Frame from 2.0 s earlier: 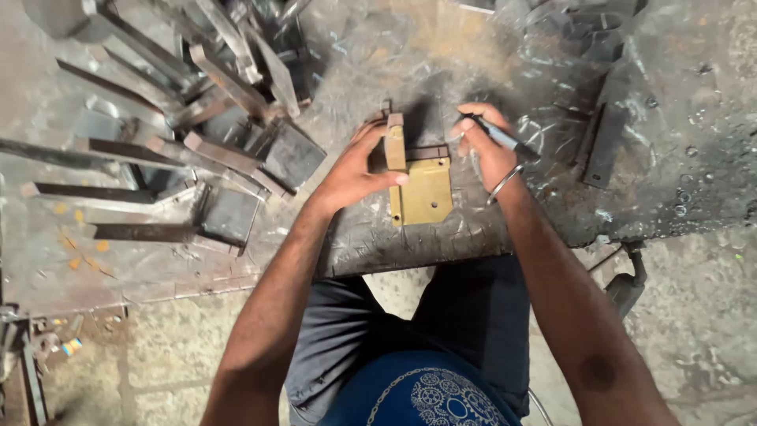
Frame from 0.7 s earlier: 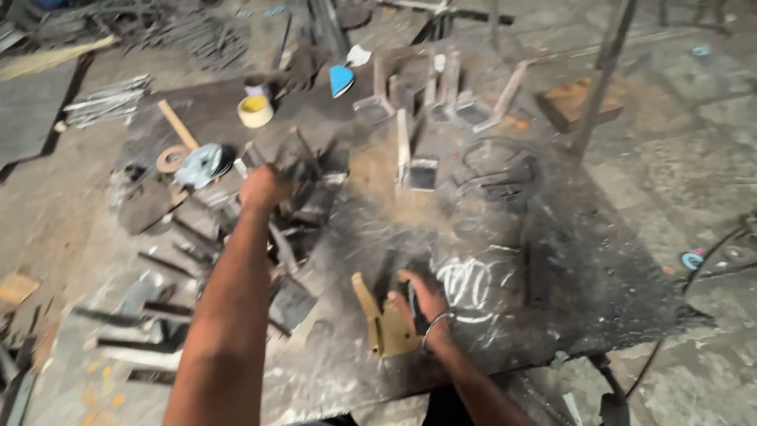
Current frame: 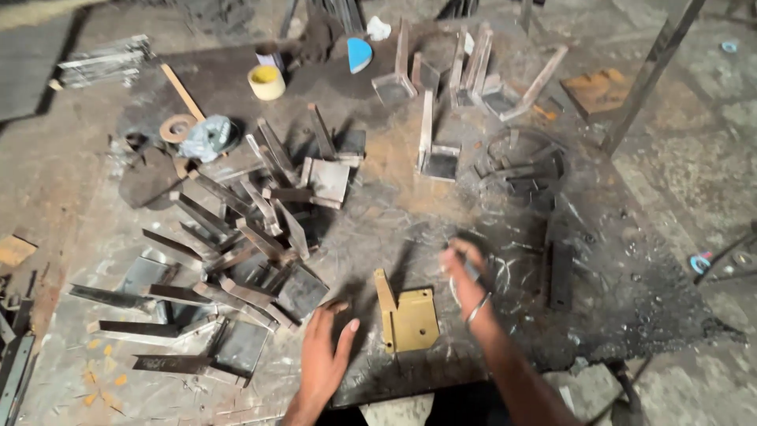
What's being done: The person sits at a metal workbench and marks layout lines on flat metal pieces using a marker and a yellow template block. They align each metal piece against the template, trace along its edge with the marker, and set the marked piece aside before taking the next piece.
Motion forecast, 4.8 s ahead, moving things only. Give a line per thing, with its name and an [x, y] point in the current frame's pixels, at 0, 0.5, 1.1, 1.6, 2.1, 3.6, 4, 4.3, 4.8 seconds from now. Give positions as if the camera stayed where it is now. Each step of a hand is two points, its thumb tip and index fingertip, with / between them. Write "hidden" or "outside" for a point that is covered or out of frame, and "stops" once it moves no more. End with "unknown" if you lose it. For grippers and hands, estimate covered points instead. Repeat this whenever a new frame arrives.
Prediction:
black and silver marker: [471, 267] [475, 155] [454, 140] [438, 241] [420, 270] [447, 311] [426, 318] [427, 321] [441, 325]
steel bracket with square plate and leg: [438, 159] [438, 159] [448, 162] [426, 258] [399, 273] [404, 267] [408, 272] [406, 277] [408, 270]
left hand: [353, 322]/[343, 306] [370, 346]/[345, 320] [366, 324]/[361, 309] [376, 338]/[355, 317] [399, 297]/[381, 271] [398, 313]/[378, 282] [401, 315]/[384, 299] [406, 317]/[384, 302] [408, 312]/[386, 296]
right hand: [449, 253]/[450, 245] [454, 145]/[472, 136] [443, 129]/[454, 130] [415, 232]/[415, 224] [400, 267]/[394, 249] [434, 311]/[438, 285] [424, 305]/[426, 283] [425, 313]/[421, 291] [436, 312]/[449, 296]

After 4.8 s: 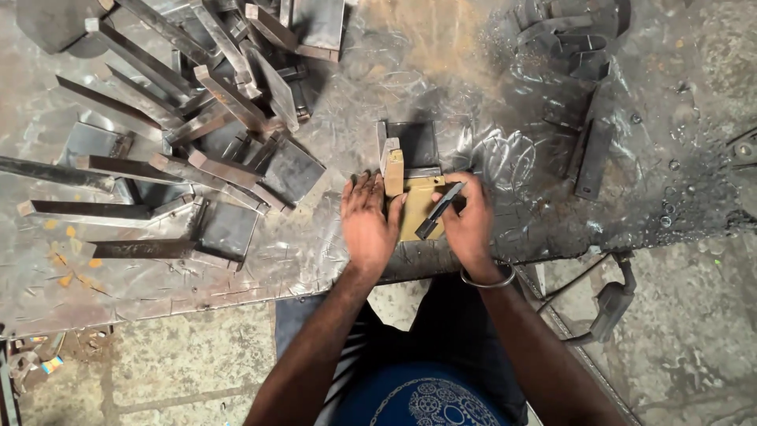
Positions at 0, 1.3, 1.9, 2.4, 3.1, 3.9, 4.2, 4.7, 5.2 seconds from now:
black and silver marker: [439, 209] [417, 200] [410, 200] [421, 201] [411, 216] [412, 214] [413, 211] [414, 207] [416, 201]
steel bracket with square plate and leg: [408, 147] [408, 139] [407, 142] [406, 146] [418, 158] [421, 154] stops
right hand: [434, 195]/[451, 178] [416, 185]/[411, 168] [411, 187]/[410, 167] [411, 186]/[411, 166] [422, 198]/[411, 178] [422, 199]/[412, 177] [420, 196]/[414, 174] stops

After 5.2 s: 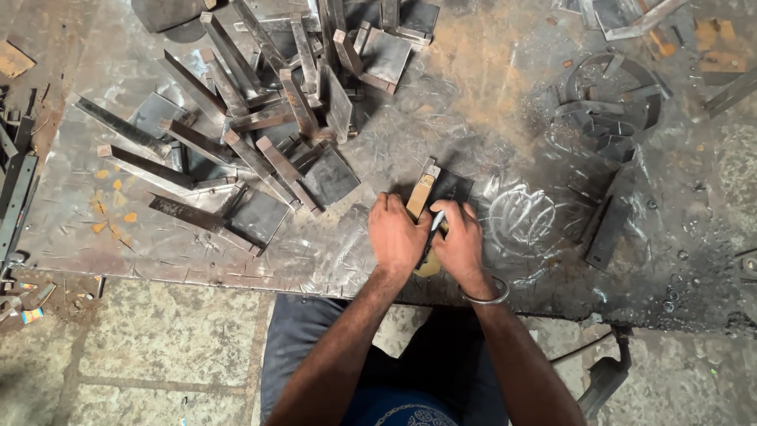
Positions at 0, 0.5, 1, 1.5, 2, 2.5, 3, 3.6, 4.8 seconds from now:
black and silver marker: [432, 233] [430, 243] [433, 244] [440, 248] [521, 218] [515, 216] stops
yellow template bracket: [425, 237] [424, 240] [418, 244] [431, 251] [437, 250] stops
left hand: [425, 211]/[400, 205] [429, 220]/[406, 205] [416, 230]/[429, 191] [425, 242]/[418, 208] [423, 241]/[412, 207] [425, 243]/[415, 207] [425, 243]/[416, 203] [425, 243]/[417, 202] [425, 244]/[416, 209]
right hand: [436, 225]/[436, 208] [437, 227]/[439, 210] [433, 228]/[441, 213] [433, 233]/[440, 217] [483, 219]/[485, 211] [471, 222]/[475, 221] [469, 224]/[473, 222] [469, 222]/[473, 220] [473, 215]/[478, 215]

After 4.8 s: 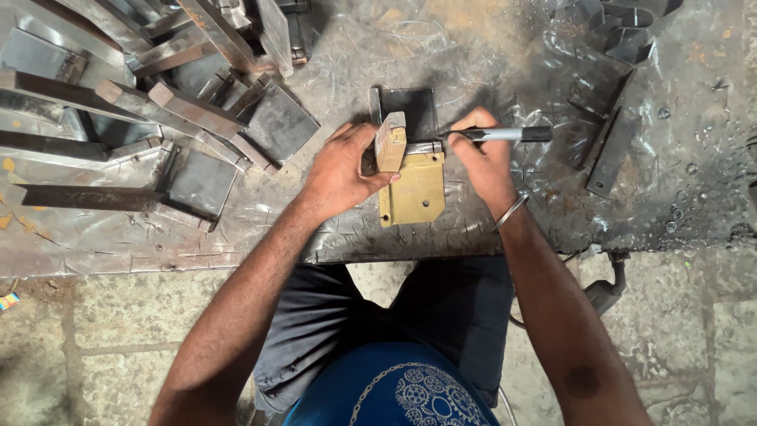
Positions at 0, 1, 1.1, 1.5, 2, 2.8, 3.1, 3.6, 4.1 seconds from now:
black and silver marker: [499, 134] [399, 221] [396, 214] [429, 160] [420, 138] [436, 189] [485, 164] [459, 192] [417, 187]
yellow template bracket: [410, 186] [392, 196] [389, 198] [409, 160] [382, 121] [410, 123] [413, 120] [413, 120] [406, 116]
steel bracket with square plate and leg: [405, 115] [393, 124] [360, 126] [342, 217] [394, 218] [406, 192] [411, 191] [409, 187] [401, 185]
left hand: [396, 180]/[382, 138] [362, 109]/[382, 122] [350, 119]/[348, 121] [310, 192]/[305, 202] [387, 182]/[335, 135] [411, 159]/[405, 117] [404, 170]/[379, 120] [389, 164]/[375, 141] [390, 163]/[370, 137]
right hand: [452, 138]/[457, 137] [372, 198]/[399, 173] [372, 189]/[402, 166] [398, 135]/[422, 124] [368, 145]/[367, 120] [414, 171]/[423, 144] [452, 150]/[465, 131] [445, 155]/[453, 140] [402, 166]/[409, 130]

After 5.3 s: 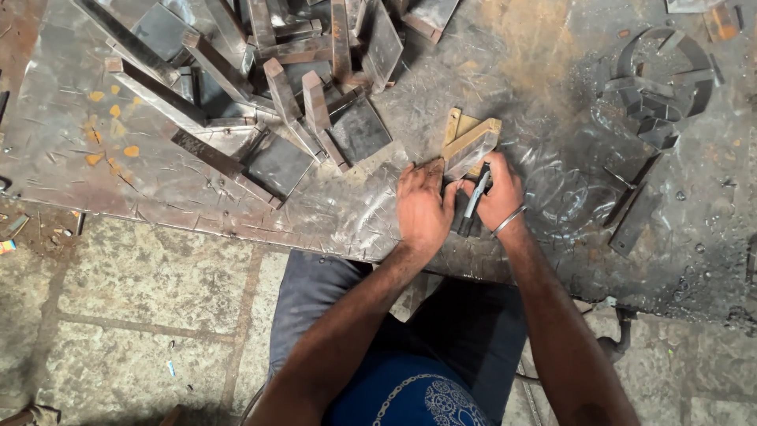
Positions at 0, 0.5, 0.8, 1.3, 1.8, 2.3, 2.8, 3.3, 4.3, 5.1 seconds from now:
black and silver marker: [474, 200] [471, 201] [468, 205] [466, 207] [468, 207] [468, 208] [468, 209] [584, 184] [546, 188] [545, 185]
yellow template bracket: [468, 137] [470, 141] [471, 145] [473, 147] [477, 148] stops
left hand: [456, 183]/[440, 161] [457, 184]/[439, 161] [457, 186]/[439, 162] [459, 192]/[438, 158] [459, 190]/[441, 163] [458, 189]/[443, 161] [447, 197]/[462, 148] stops
right hand: [461, 182]/[483, 159] [459, 184]/[480, 159] [461, 184]/[475, 164] [461, 185]/[476, 164] [461, 186]/[478, 165] [461, 188]/[476, 167] [459, 190]/[477, 166] [551, 173]/[541, 163] [503, 187]/[506, 185] [502, 186]/[504, 184]

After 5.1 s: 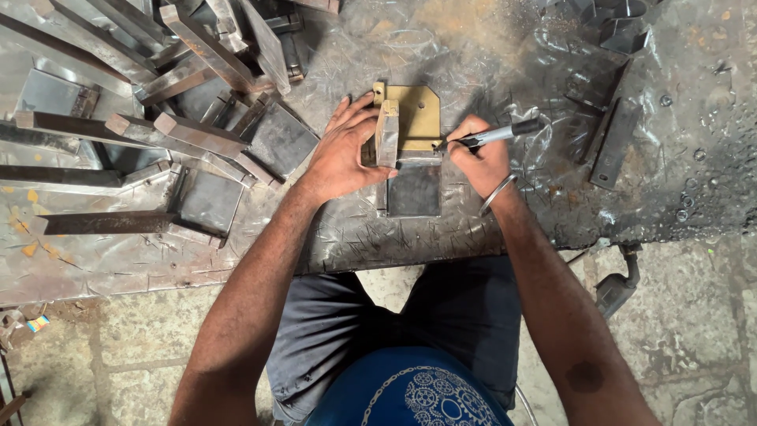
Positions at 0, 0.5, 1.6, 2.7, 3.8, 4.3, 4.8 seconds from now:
black and silver marker: [497, 134] [497, 132] [496, 131] [510, 157] [500, 158] [502, 159] [495, 156]
steel bracket with square plate and leg: [409, 187] [409, 187] [409, 187] [404, 182] [364, 198] [226, 62] outside
left hand: [395, 178]/[394, 118] [394, 177]/[395, 118] [394, 176]/[394, 116] [387, 172]/[375, 100] [340, 171]/[301, 186] outside/[67, 16] outside
right hand: [453, 147]/[453, 145] [454, 150]/[453, 148] [453, 150]/[452, 148] [480, 140]/[482, 120] [472, 140]/[478, 118] [474, 139]/[478, 118] [469, 135]/[471, 115]

